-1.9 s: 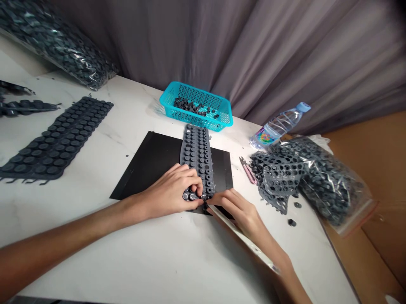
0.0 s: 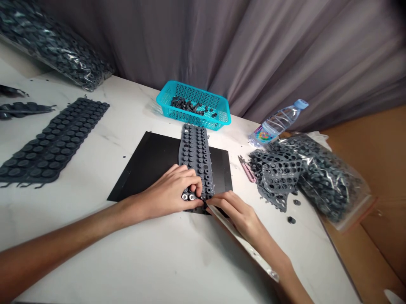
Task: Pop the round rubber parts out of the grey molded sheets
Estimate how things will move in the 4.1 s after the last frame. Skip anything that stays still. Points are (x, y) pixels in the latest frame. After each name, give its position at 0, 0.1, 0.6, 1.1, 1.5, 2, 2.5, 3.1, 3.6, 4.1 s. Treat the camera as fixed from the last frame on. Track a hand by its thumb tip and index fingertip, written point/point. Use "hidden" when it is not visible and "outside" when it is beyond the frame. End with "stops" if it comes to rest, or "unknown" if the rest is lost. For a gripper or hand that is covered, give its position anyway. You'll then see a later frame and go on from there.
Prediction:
long white craft knife: (244, 242) (243, 243) (236, 249) (259, 205) (248, 228) (242, 231) (239, 235) stops
left hand: (204, 201)/(196, 195) (203, 201)/(197, 195) (204, 201)/(197, 196) (203, 202)/(194, 192) (201, 211)/(195, 194) (195, 196)/(197, 191) stops
right hand: (215, 208)/(208, 207) (214, 206)/(207, 205) (212, 209)/(204, 199) (247, 179)/(247, 173) (219, 200)/(216, 196) (212, 205)/(207, 203) (209, 203)/(204, 193) (210, 199)/(208, 191) (211, 205)/(209, 202) (209, 201)/(206, 193)

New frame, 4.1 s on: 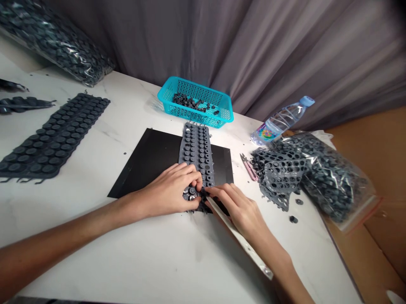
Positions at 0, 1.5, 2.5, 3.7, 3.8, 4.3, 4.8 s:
grey molded rubber sheet: (196, 165) (197, 164) (197, 172) (198, 173) (198, 173) (198, 176) (197, 176)
long white craft knife: (240, 236) (265, 212) (247, 234) (259, 210) (263, 208) (247, 228) (243, 229)
right hand: (211, 199)/(207, 191) (248, 180)/(248, 173) (213, 208)/(209, 204) (247, 184)/(246, 174) (250, 184)/(251, 169) (215, 203)/(211, 200) (212, 203)/(211, 200)

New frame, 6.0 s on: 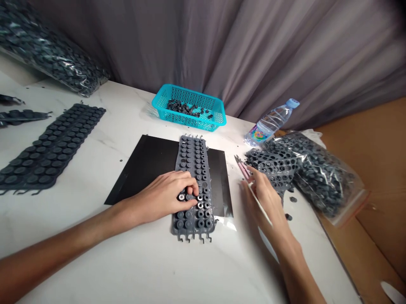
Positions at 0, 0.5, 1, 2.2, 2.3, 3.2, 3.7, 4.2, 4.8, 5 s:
grey molded rubber sheet: (193, 182) (194, 186) (193, 186) (195, 190) (194, 190) (195, 191) (196, 194) (196, 198) stops
long white craft knife: (259, 203) (242, 227) (238, 230) (240, 225) (239, 224) (228, 239) (256, 206) (240, 222) (231, 235) (227, 224)
left hand: (194, 200)/(194, 197) (194, 194)/(196, 193) (194, 195)/(196, 193) (194, 192)/(194, 192) (195, 192)/(195, 191) (197, 192)/(197, 190) (197, 198)/(197, 196) (196, 191)/(197, 191) (197, 192)/(197, 190) (198, 195)/(197, 189)
right hand: (244, 184)/(245, 169) (211, 206)/(209, 204) (207, 203)/(206, 200) (210, 202)/(208, 198) (209, 203)/(207, 200) (206, 198)/(203, 192) (237, 183)/(239, 173) (211, 202)/(208, 199) (206, 199)/(204, 192) (218, 186)/(217, 180)

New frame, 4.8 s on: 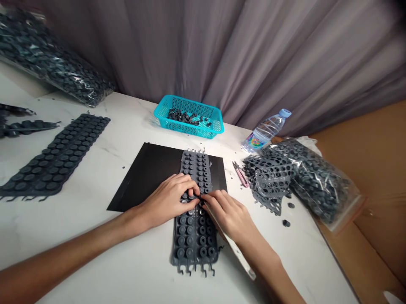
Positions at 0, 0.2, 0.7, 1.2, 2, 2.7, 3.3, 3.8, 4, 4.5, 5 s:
grey molded rubber sheet: (195, 204) (198, 203) (196, 214) (195, 214) (196, 214) (195, 220) stops
long white craft knife: (230, 241) (226, 230) (252, 217) (239, 228) (231, 243) (242, 225) (236, 229) (227, 240) (230, 238) (239, 232) (235, 236)
left hand: (196, 198)/(196, 196) (197, 201)/(197, 195) (197, 207)/(193, 207) (197, 201)/(197, 197) (197, 202)/(197, 197) (196, 204)/(196, 204) (196, 199)/(197, 197) stops
right hand: (206, 205)/(204, 198) (217, 192)/(216, 186) (226, 193)/(226, 188) (210, 209)/(209, 206) (206, 204)/(202, 197) (215, 203)/(213, 199) (209, 206)/(208, 203) (208, 201)/(207, 195) (208, 202)/(207, 196) (211, 207)/(209, 206) (209, 206)/(205, 200)

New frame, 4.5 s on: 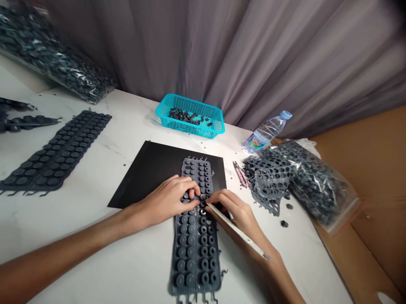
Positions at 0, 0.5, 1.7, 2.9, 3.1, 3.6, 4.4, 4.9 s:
grey molded rubber sheet: (196, 220) (196, 219) (196, 228) (196, 228) (196, 229) (196, 229) (196, 230) (197, 235)
long white craft knife: (238, 231) (234, 235) (238, 228) (261, 212) (240, 230) (235, 234) (238, 219) (242, 228)
right hand: (211, 206)/(209, 205) (208, 205)/(205, 199) (211, 207)/(207, 205) (234, 187)/(231, 185) (212, 207)/(209, 204) (208, 205)/(208, 204) (230, 189)/(229, 180) (215, 203)/(213, 198)

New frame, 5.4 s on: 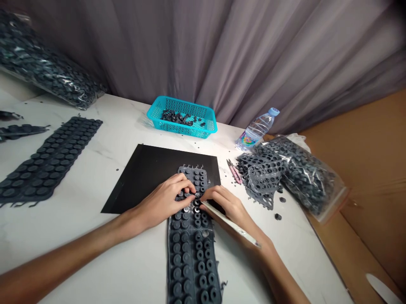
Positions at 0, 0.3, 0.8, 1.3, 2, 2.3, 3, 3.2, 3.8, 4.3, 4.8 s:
long white craft knife: (232, 224) (230, 225) (223, 236) (241, 207) (227, 216) (223, 223) (229, 217) (227, 218) (221, 229) (240, 199) (229, 177)
left hand: (192, 194)/(194, 194) (192, 195)/(194, 194) (194, 195)/(194, 193) (192, 191)/(193, 193) (192, 189)/(194, 186) (192, 189)/(194, 186) (192, 190)/(194, 187) (193, 190)/(194, 187) (193, 189)/(194, 186) (194, 189)/(193, 186) (189, 181)/(190, 178)
right hand: (203, 207)/(202, 202) (203, 203)/(202, 200) (203, 199)/(199, 190) (223, 188)/(223, 174) (203, 196)/(202, 194) (201, 195)/(199, 187) (205, 198)/(202, 195) (204, 197)/(201, 195) (202, 196)/(198, 189) (232, 181)/(230, 173) (206, 171)/(206, 170)

